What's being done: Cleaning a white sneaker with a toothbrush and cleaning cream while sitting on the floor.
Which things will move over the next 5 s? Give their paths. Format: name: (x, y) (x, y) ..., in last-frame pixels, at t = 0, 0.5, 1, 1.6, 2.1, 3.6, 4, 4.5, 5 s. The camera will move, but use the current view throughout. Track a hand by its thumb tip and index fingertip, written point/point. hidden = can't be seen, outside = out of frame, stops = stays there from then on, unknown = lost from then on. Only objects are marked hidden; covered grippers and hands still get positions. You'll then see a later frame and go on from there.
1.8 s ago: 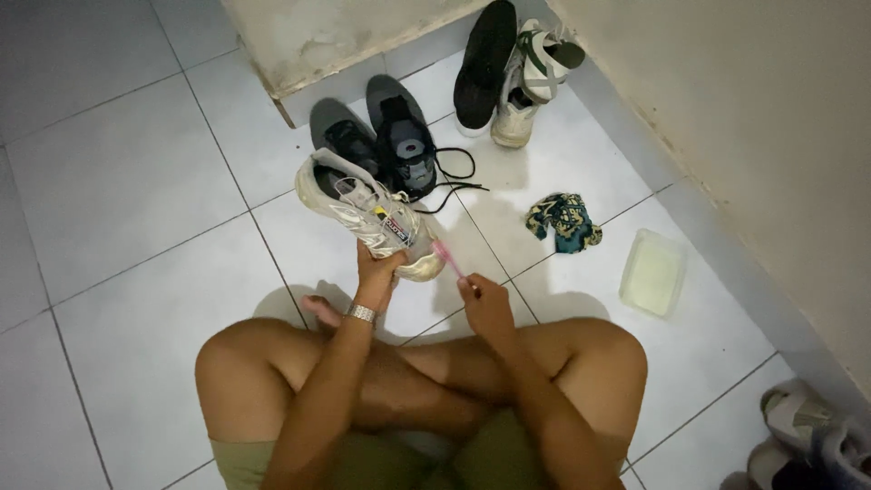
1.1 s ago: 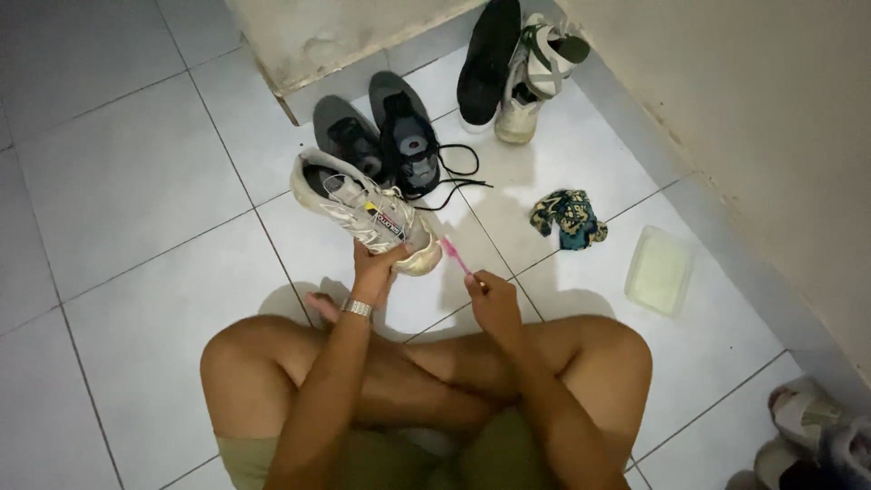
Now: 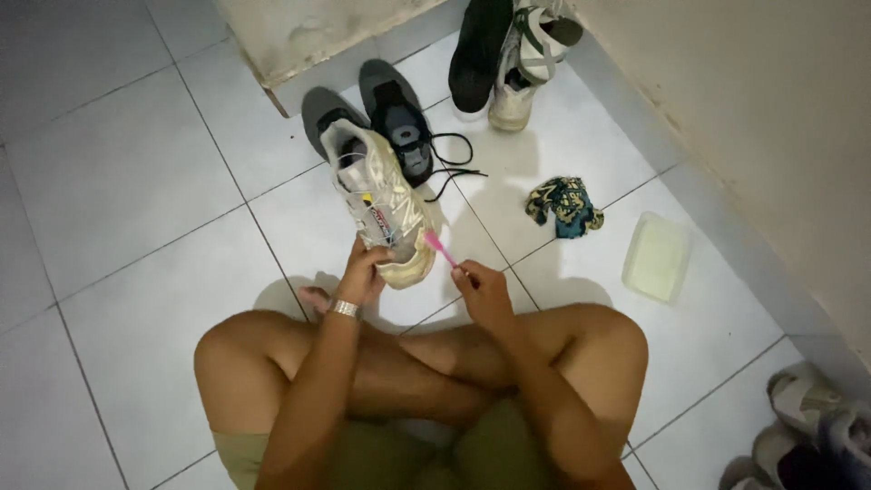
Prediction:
white sneaker with yellowed sole: (380, 204) (394, 209) (399, 212) (404, 213) (412, 210) (358, 191) (365, 199) (401, 210) (397, 215)
pink toothbrush: (446, 255) (453, 262) (446, 271) (451, 258) (457, 260) (435, 278) (454, 265) (453, 259) (434, 262)
left hand: (392, 254)/(381, 223) (400, 257)/(393, 231) (401, 247)/(392, 237) (402, 245)/(395, 239) (402, 243)/(399, 238) (403, 230)/(368, 211) (395, 230)/(374, 216) (393, 242)/(394, 230) (390, 234)/(382, 218)
right hand: (455, 267)/(457, 286) (463, 273)/(464, 288) (455, 282)/(457, 296) (460, 273)/(459, 286) (466, 273)/(465, 286) (451, 291)/(451, 296) (460, 276)/(461, 293) (462, 274)/(459, 290) (443, 275)/(443, 287)

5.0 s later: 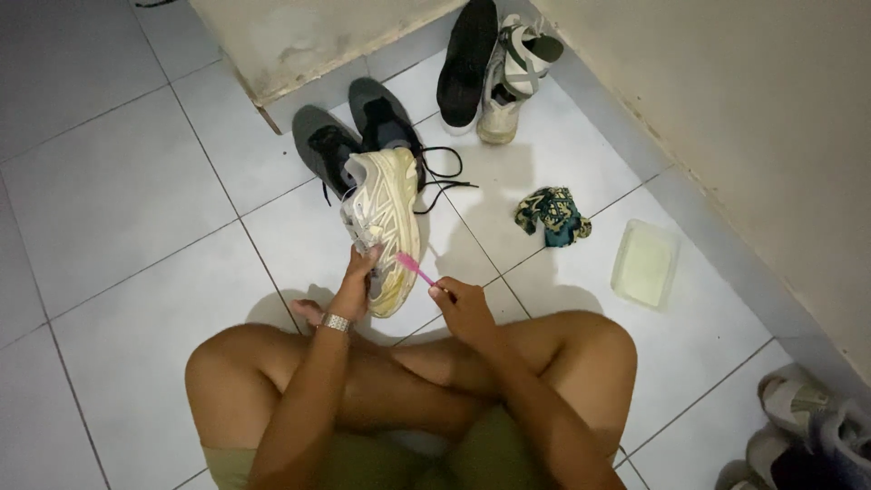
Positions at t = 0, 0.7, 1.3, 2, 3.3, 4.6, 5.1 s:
white sneaker with yellowed sole: (385, 229) (406, 264) (402, 259) (407, 265) (407, 250) (418, 261) (425, 265)
pink toothbrush: (423, 275) (447, 280) (451, 281) (449, 282) (443, 278) (467, 263) (492, 224)
left hand: (378, 248)/(371, 233) (392, 272)/(385, 273) (419, 289)/(374, 243) (399, 270)/(384, 248) (384, 263)/(390, 245) (385, 274)/(396, 250) (402, 274)/(407, 260)
right hand: (433, 288)/(433, 299) (465, 291)/(462, 298) (465, 289)/(464, 300) (463, 294)/(464, 299) (462, 294)/(464, 302) (485, 275)/(484, 279) (487, 241)/(483, 247)

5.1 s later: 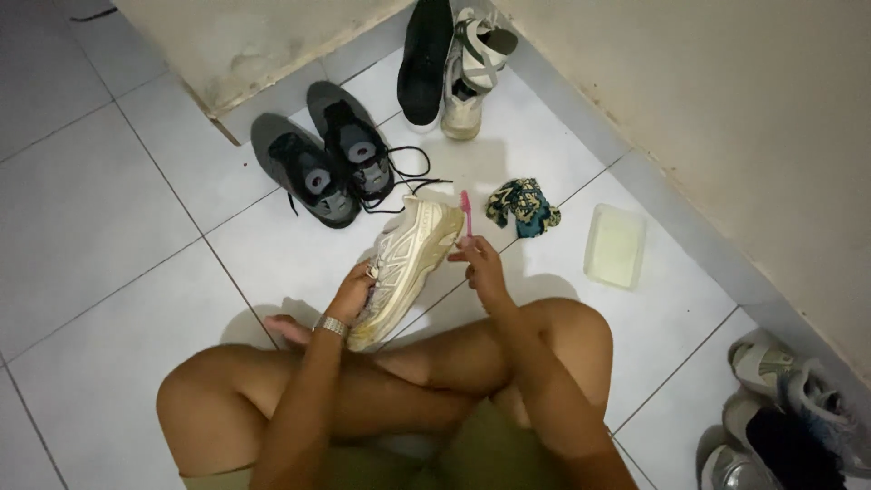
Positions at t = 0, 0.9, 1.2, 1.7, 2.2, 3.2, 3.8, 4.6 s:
white sneaker with yellowed sole: (404, 268) (395, 263) (396, 264) (390, 259) (389, 262) (389, 262) (383, 261) (378, 246)
pink toothbrush: (468, 223) (453, 256) (459, 256) (447, 253) (451, 253) (464, 243) (460, 241) (417, 249)
left hand: (381, 279)/(387, 264) (404, 293)/(390, 255) (404, 292)/(387, 256) (400, 284)/(385, 255) (403, 284)/(379, 260) (391, 294)/(365, 245) (402, 286)/(367, 246) (400, 251)/(355, 239)
right hand: (464, 240)/(461, 246) (467, 265)/(464, 269) (471, 266)/(472, 266) (460, 264)/(461, 268) (462, 264)/(461, 268) (478, 251)/(475, 261) (471, 256)/(463, 272) (429, 259)/(424, 277)

